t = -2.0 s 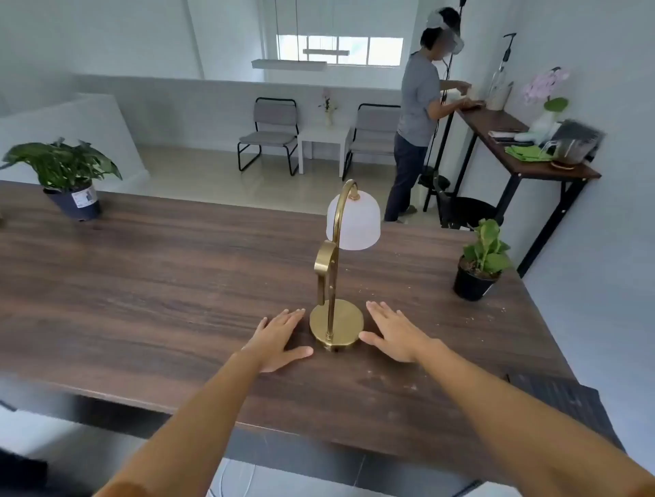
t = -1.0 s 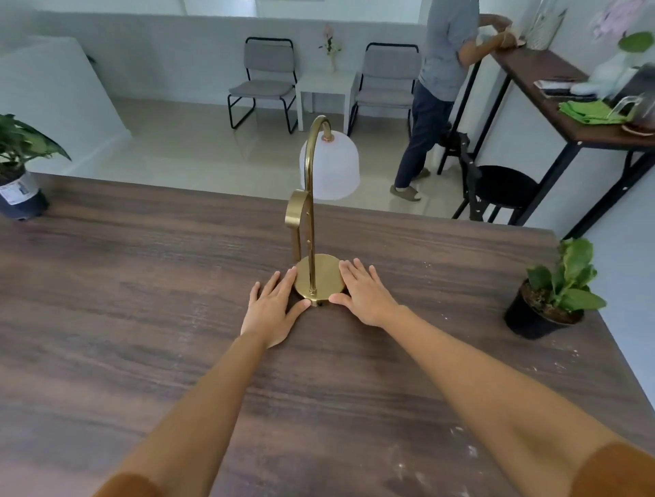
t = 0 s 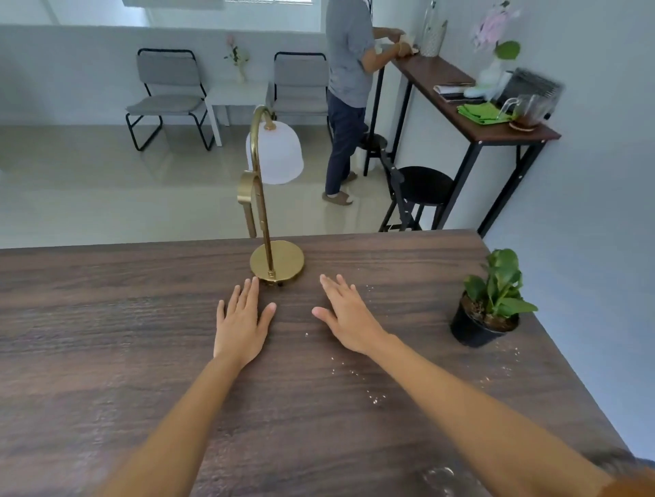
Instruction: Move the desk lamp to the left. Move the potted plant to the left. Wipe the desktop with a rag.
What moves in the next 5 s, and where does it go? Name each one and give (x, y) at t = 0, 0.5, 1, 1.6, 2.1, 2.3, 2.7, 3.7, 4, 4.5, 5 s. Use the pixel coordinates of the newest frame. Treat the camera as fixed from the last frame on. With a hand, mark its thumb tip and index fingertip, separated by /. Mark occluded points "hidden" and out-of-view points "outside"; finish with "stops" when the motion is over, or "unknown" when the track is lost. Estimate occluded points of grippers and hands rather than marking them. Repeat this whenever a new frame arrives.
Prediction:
small green plant in black pot: (489, 302) (489, 302) (453, 264) (344, 224) stops
dark grey rag: (619, 464) (619, 464) (619, 464) (619, 464) (619, 464) (619, 464) (625, 493) (531, 349) (469, 323) (513, 320) (408, 253)
left hand: (271, 303)/(254, 278) (451, 332)/(440, 309) (440, 284)/(428, 263) (335, 243)/(323, 229) (308, 307)/(297, 285) (279, 363)/(267, 338) (281, 381)/(258, 356) (283, 357)/(258, 333) (286, 349)/(259, 325) (288, 337)/(260, 314) (288, 337)/(261, 312)
right hand: (317, 306)/(325, 274) (498, 351)/(515, 347) (454, 291)/(466, 270) (349, 249)/(359, 229) (436, 310)/(432, 288) (557, 411)/(544, 388) (553, 436)/(562, 398) (501, 323)/(508, 303) (432, 312)/(441, 285) (482, 301)/(488, 280) (384, 243)/(382, 229)

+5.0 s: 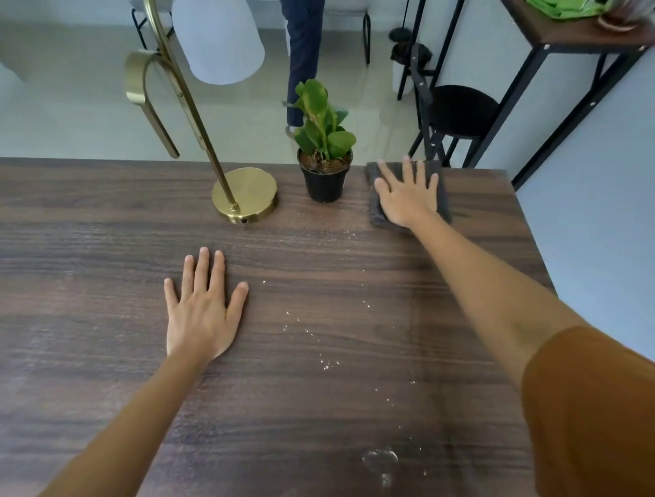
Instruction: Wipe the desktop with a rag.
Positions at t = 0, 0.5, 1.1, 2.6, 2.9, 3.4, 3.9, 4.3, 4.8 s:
dark grey rag: (408, 195) (497, 290) (407, 215) (482, 192) (506, 239) (480, 335) (311, 253) (295, 397) (353, 308)
left hand: (241, 283)/(215, 251) (239, 283)/(214, 252) (245, 284)/(220, 251) (239, 285)/(215, 253) (241, 283)/(217, 252) (205, 313)/(195, 276) (128, 363)/(120, 319) (133, 357)/(118, 319) (118, 372)/(109, 329)
right hand: (379, 180)/(383, 162) (467, 270)/(465, 240) (374, 203)/(369, 183) (459, 173)/(463, 157) (488, 216)/(501, 197) (450, 304)/(460, 272) (282, 231)/(304, 209) (250, 397)/(246, 350) (321, 278)/(347, 255)

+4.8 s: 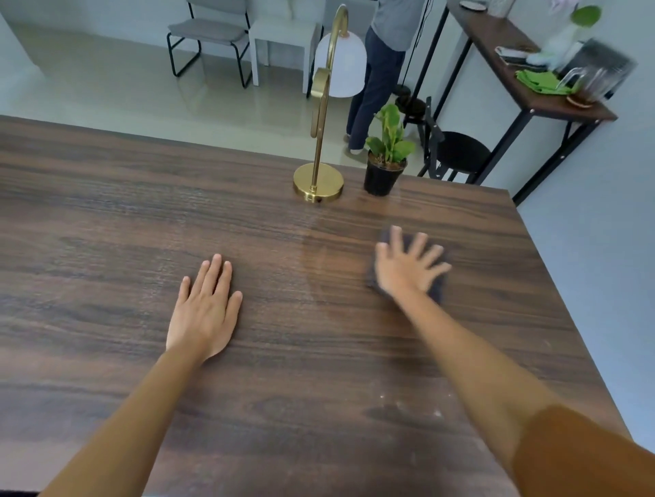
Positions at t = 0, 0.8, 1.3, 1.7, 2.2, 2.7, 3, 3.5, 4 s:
dark grey rag: (407, 268) (422, 309) (532, 432) (307, 430) (480, 363) (589, 489) (531, 392) (615, 456) (624, 467)
left hand: (236, 291)/(223, 263) (225, 294)/(213, 266) (236, 351)/(226, 313) (217, 357)/(217, 323) (223, 358)/(223, 328) (313, 336)/(294, 302) (313, 336)/(294, 302) (279, 310)/(262, 284) (263, 302)/(250, 274)
right hand: (385, 243)/(401, 231) (397, 281)/(414, 263) (497, 391)/(511, 362) (263, 412)/(270, 368) (454, 325)/(476, 312) (562, 457)/(569, 421) (503, 355)/(526, 337) (586, 410)/(600, 387) (607, 431)/(610, 411)

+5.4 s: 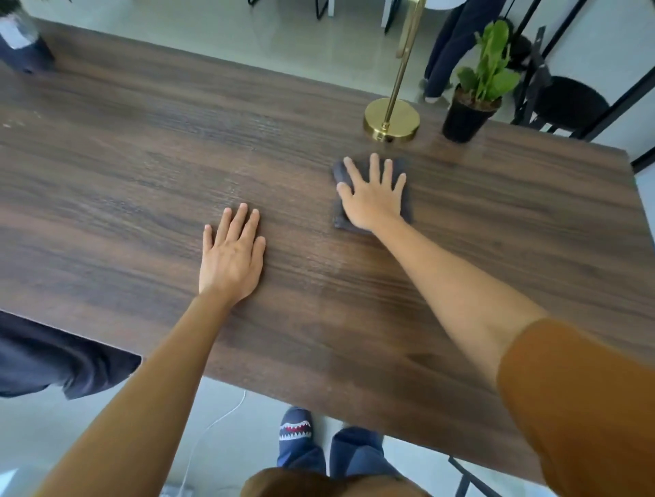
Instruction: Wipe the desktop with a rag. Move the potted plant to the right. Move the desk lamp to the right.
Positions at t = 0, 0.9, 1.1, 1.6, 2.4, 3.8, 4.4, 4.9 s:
brass desk lamp with white shade: (405, 56) (405, 56) (405, 56) (405, 56) (405, 56) (405, 56) (405, 56) (410, 26)
small green plant in black pot: (480, 88) (480, 88) (480, 88) (480, 88) (480, 88) (650, 121) (642, 131) (642, 131)
dark grey rag: (372, 195) (386, 249) (356, 328) (573, 397) stops
left hand: (259, 238)/(252, 211) (260, 239)/(257, 215) (277, 233)/(271, 212) (420, 312)/(407, 266) (447, 197)/(431, 168) (629, 138)/(620, 120) (522, 144)/(513, 125) (404, 145)/(372, 122)
right hand: (343, 183)/(349, 162) (353, 239)/(368, 214) (320, 343)/(325, 301) (574, 394)/(594, 353) (566, 207)/(564, 187) outside (584, 132)/(580, 129) (399, 109)/(397, 94)

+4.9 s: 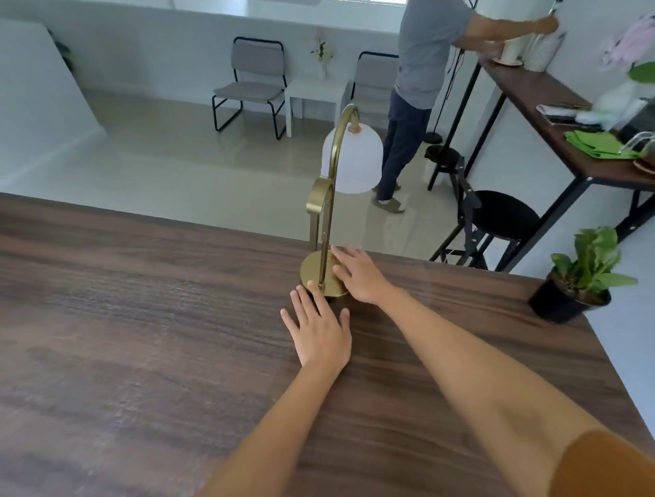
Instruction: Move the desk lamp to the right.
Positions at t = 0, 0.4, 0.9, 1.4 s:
brass desk lamp with white shade: (329, 205) (340, 207) (396, 209) (461, 225)
left hand: (343, 307)/(307, 283) (351, 298)/(315, 269) (382, 319)/(354, 281) (430, 314)/(408, 273)
right hand: (336, 265)/(333, 247) (367, 285)/(366, 267) (407, 302)/(411, 279) (448, 311)/(460, 292)

